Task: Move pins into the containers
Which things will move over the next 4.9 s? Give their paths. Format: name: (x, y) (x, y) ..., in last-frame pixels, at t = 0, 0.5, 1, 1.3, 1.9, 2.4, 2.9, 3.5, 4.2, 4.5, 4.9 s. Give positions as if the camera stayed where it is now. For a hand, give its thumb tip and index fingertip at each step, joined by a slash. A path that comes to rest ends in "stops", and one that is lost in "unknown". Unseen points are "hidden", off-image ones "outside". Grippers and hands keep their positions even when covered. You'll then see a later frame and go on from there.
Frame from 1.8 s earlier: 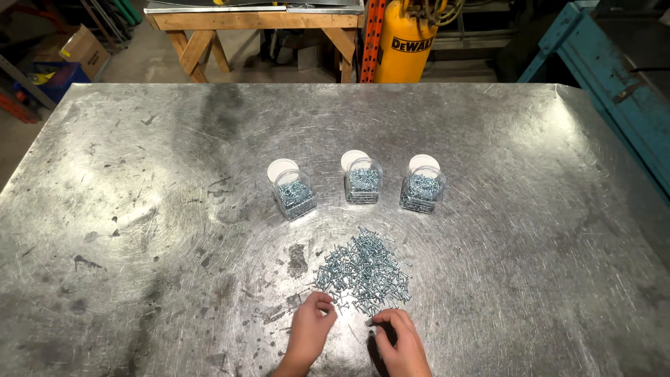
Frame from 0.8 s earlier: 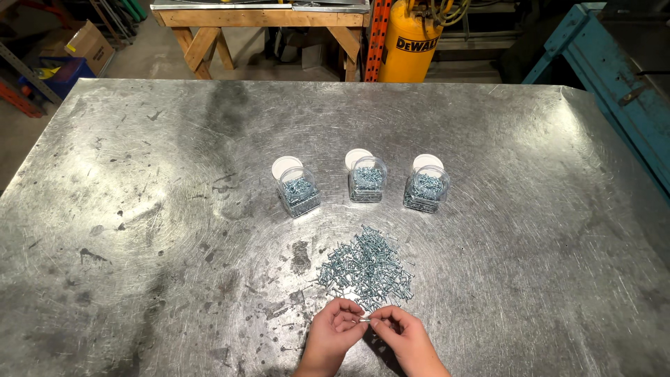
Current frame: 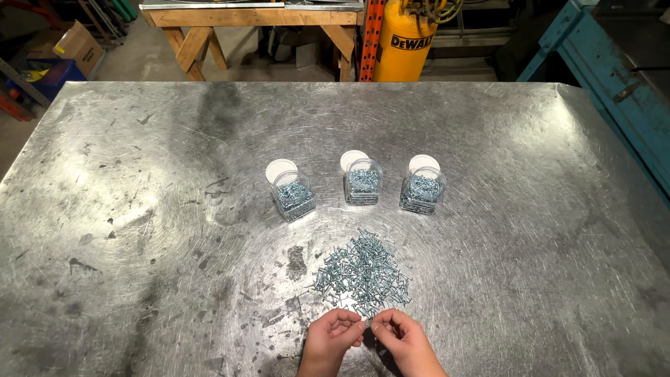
small silver pin: (367, 324) (450, 210) (426, 188) hidden hidden hidden hidden hidden hidden hidden hidden
small silver pin: hidden hidden hidden hidden hidden (385, 294) (385, 298) (374, 317) (372, 320) (372, 321) (443, 237)
left hand: (364, 325)/(361, 322) (361, 329)/(355, 321) (357, 331)/(352, 326) (350, 325)/(346, 319) (353, 336)/(350, 334) (355, 335)/(352, 335) (355, 333)/(353, 333) (371, 319)/(374, 316) (367, 326)/(368, 321) (367, 325)/(366, 318) (364, 328)/(359, 318)
right hand: (373, 326)/(372, 328) (448, 209)/(448, 211) (429, 187)/(427, 192) (441, 218)/(438, 218) (382, 298)/(390, 297) (386, 294)/(388, 301) (387, 298)/(388, 302) (376, 323)/(377, 320) (379, 322)/(378, 322) (377, 325)/(378, 327) (444, 239)/(440, 239)

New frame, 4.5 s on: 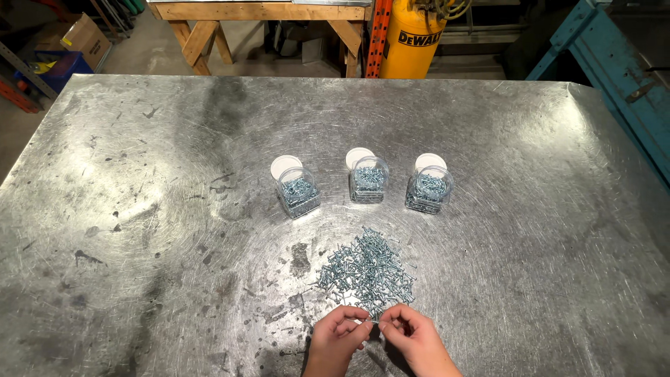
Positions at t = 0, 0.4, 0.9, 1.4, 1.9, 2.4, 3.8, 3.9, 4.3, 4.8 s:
small silver pin: (375, 322) (449, 238) (437, 188) hidden hidden hidden hidden hidden hidden hidden
small silver pin: hidden hidden hidden hidden hidden (377, 280) (374, 323) (374, 323) (372, 323) (306, 255)
left hand: (370, 325)/(368, 318) (366, 328)/(362, 318) (360, 333)/(355, 323) (352, 329)/(349, 321) (354, 335)/(351, 330) (352, 336)/(350, 334) (367, 324)/(370, 321) (367, 325)/(368, 322) (366, 325)/(367, 324) (308, 258)/(307, 255)
right hand: (380, 326)/(381, 327) (450, 240)/(445, 239) (439, 190)/(439, 192) (446, 198)/(443, 194) (381, 288)/(384, 284) (375, 282)/(380, 285) (382, 327)/(385, 309) (382, 325)/(384, 308) (381, 324)/(382, 308) (387, 322)/(384, 311)

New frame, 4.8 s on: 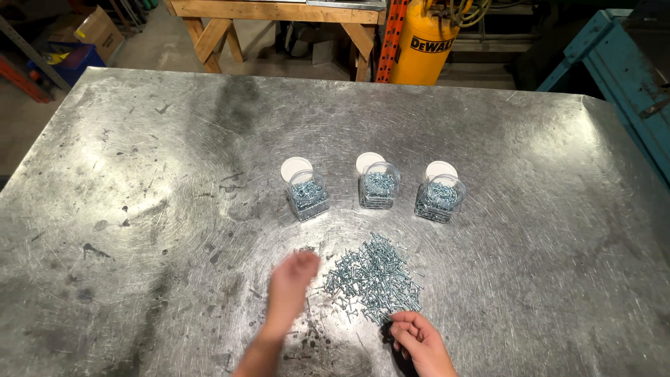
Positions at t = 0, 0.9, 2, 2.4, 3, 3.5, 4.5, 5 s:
small silver pin: (315, 259) (302, 183) hidden hidden hidden hidden hidden hidden
small silver pin: hidden hidden hidden hidden hidden hidden (367, 321) (371, 308)
left hand: (318, 262)/(316, 258) (303, 187)/(300, 191) (357, 327)/(358, 323) (359, 327)/(359, 317) (362, 326)/(360, 316) (360, 324)/(353, 317) (362, 327)/(362, 325) (370, 308)/(370, 309)
right hand: (393, 330)/(390, 319) (394, 332)/(391, 325) (371, 326)/(376, 321) (372, 325)/(377, 322) (368, 323)/(372, 323) (370, 323)/(368, 321) (371, 321)/(372, 327) (379, 318)/(377, 314)

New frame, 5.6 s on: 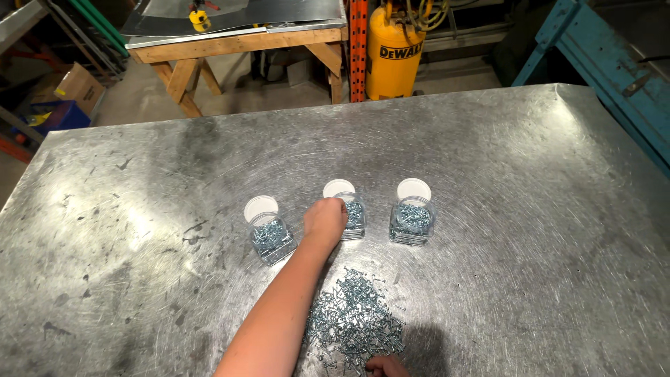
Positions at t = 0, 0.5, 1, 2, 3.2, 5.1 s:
left hand: (337, 215)/(343, 219) (329, 229)/(335, 221) outside outside outside (323, 230)/(325, 231)
right hand: (378, 367)/(373, 354) (391, 372)/(383, 361) (376, 364)/(378, 358) (358, 346)/(363, 337) outside outside

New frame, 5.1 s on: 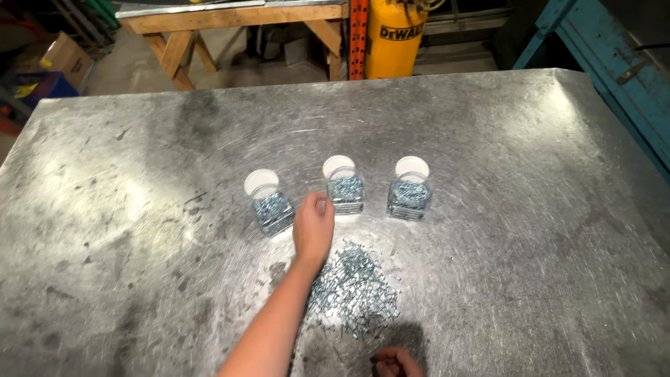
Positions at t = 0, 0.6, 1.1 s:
left hand: (326, 204)/(327, 205) (327, 314)/(326, 306) (324, 303)/(323, 303)
right hand: (378, 364)/(374, 360) (375, 374)/(372, 370) outside/(374, 373)

